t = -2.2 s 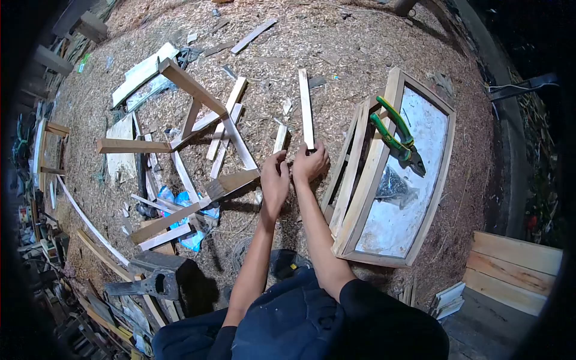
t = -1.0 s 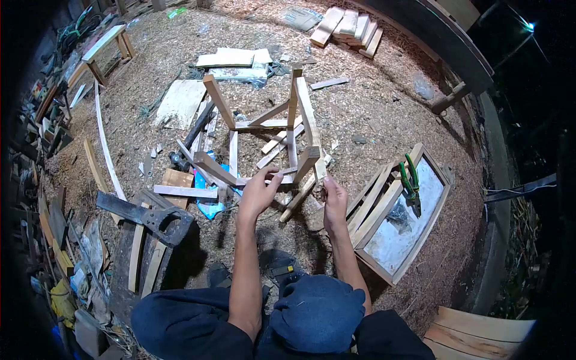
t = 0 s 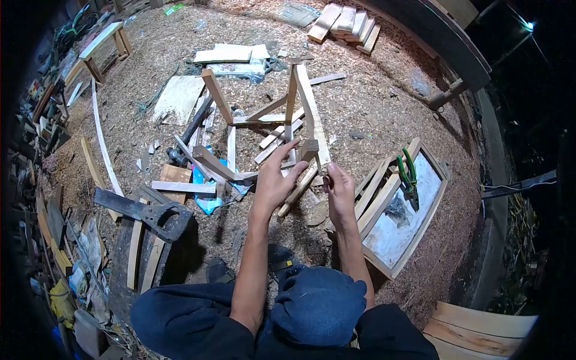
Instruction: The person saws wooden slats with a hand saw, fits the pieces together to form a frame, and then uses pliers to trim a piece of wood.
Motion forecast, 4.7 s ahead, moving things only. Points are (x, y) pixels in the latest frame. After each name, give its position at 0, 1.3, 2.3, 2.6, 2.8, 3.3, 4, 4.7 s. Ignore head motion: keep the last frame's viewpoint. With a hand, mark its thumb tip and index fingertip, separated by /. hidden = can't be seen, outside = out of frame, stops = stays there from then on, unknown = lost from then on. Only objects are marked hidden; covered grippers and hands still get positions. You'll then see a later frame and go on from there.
pale wooden slat: (312, 115) (376, 160) (376, 192) (397, 199) (395, 199) (401, 183) (391, 200) (391, 200)
left hand: (307, 165)/(296, 140) (361, 179)/(357, 176) (356, 192)/(347, 184) (355, 192)/(349, 180) (358, 197)/(351, 185) (348, 187)/(343, 175) (211, 150)/(206, 146) (214, 157)/(202, 149)
right hand: (330, 164)/(321, 160) (384, 210)/(378, 202) (382, 223)/(393, 220) (392, 237)/(402, 237) (387, 240)/(403, 233) (377, 203)/(386, 195) (306, 156)/(314, 140) (320, 159)/(322, 141)

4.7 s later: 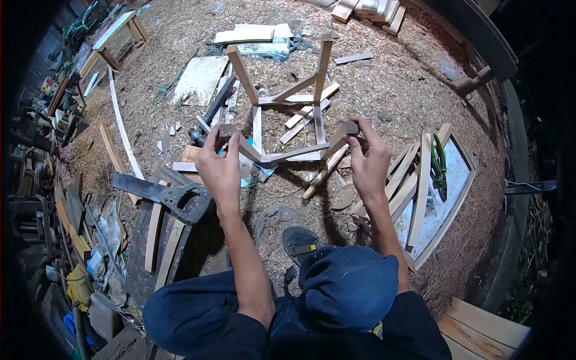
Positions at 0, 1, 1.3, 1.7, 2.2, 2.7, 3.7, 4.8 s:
hand saw: (165, 194) (165, 194) (165, 194) (165, 194) (165, 194) (165, 194) (165, 187) (178, 195)
pale wooden slat: (153, 230) (153, 230) (153, 230) (153, 230) (153, 230) (153, 230) (150, 238) (152, 207)
left hand: (236, 136)/(223, 127) (233, 132)/(217, 123) (271, 134)/(261, 126) (268, 149)/(271, 141) (255, 147)/(259, 143) (180, 192)/(179, 186) (145, 237)/(144, 237) (139, 195)/(140, 198)
right hand: (351, 140)/(353, 121) (348, 137)/(357, 123) (358, 140)/(365, 128) (358, 147)/(361, 137) (351, 135)/(355, 124) (216, 119)/(221, 103) (187, 227)/(177, 207) (178, 222)/(184, 219)

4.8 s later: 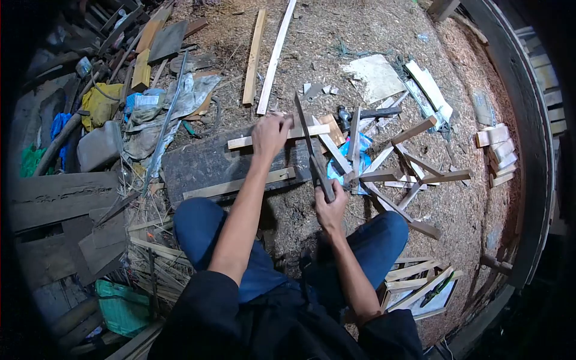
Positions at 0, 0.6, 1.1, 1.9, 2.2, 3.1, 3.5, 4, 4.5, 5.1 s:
hand saw: (311, 153) (308, 145) (306, 137) (305, 145) (305, 145) (305, 145) (305, 145) (305, 145) (304, 144) (238, 141)
green-handled pliers: (436, 291) (436, 291) (436, 291) (436, 291) (436, 291) (450, 270) (374, 215) (303, 193) (320, 183) (294, 173)
left hand: (287, 122)/(281, 122) (280, 157)/(284, 154) (317, 163)/(315, 155) (382, 208)/(382, 202) (417, 237)/(415, 233) (416, 254)/(418, 240) (347, 222)/(353, 206) (291, 204)/(283, 187) (298, 183)/(284, 175) (225, 180)/(219, 171)
right hand: (318, 187)/(322, 189) (308, 191)/(319, 177) (333, 188)/(343, 177) (411, 241)/(414, 238) (430, 271)/(432, 269) (440, 276)/(460, 265) (368, 230)/(393, 192) (319, 204)/(320, 188) (330, 198)/(339, 184) (304, 188)/(314, 177)

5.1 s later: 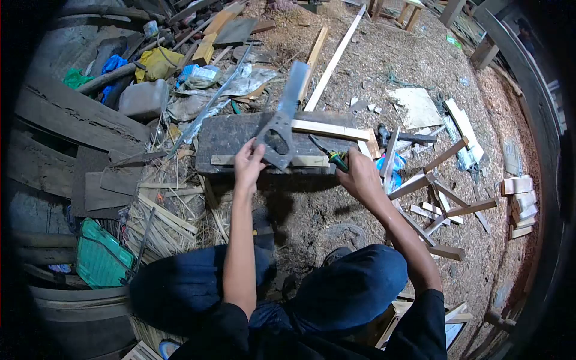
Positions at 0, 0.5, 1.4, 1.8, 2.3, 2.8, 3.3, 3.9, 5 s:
hand saw: (284, 120) (252, 114) (249, 118) stops
green-handled pliers: (331, 155) (341, 158) (339, 178) (343, 175) (337, 173) (332, 174) (330, 170) (327, 185) (332, 173)
left hand: (263, 143)/(258, 138) (240, 141)/(228, 132) (305, 149)/(310, 146) (304, 150)/(309, 148) (305, 149)/(308, 148) (305, 146)/(309, 145) (316, 173)/(312, 178) (345, 168)/(349, 180) (348, 175)/(345, 172)
right hand: (339, 171)/(351, 161) (348, 175)/(355, 165) (348, 199)/(350, 184) (348, 201)/(352, 183) (344, 197)/(348, 180) (336, 194)/(348, 183) (334, 179)/(347, 181) (325, 192)/(341, 191) (347, 187)/(359, 170)

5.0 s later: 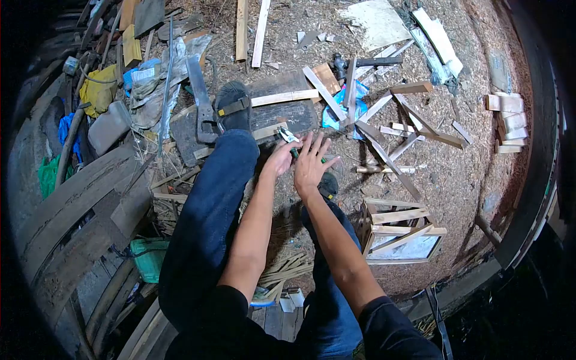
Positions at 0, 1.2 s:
green-handled pliers: (291, 141) (281, 169)
left hand: (303, 144)/(302, 137) (296, 146)/(289, 152)
right hand: (305, 152)/(313, 134) (277, 159)/(274, 162)

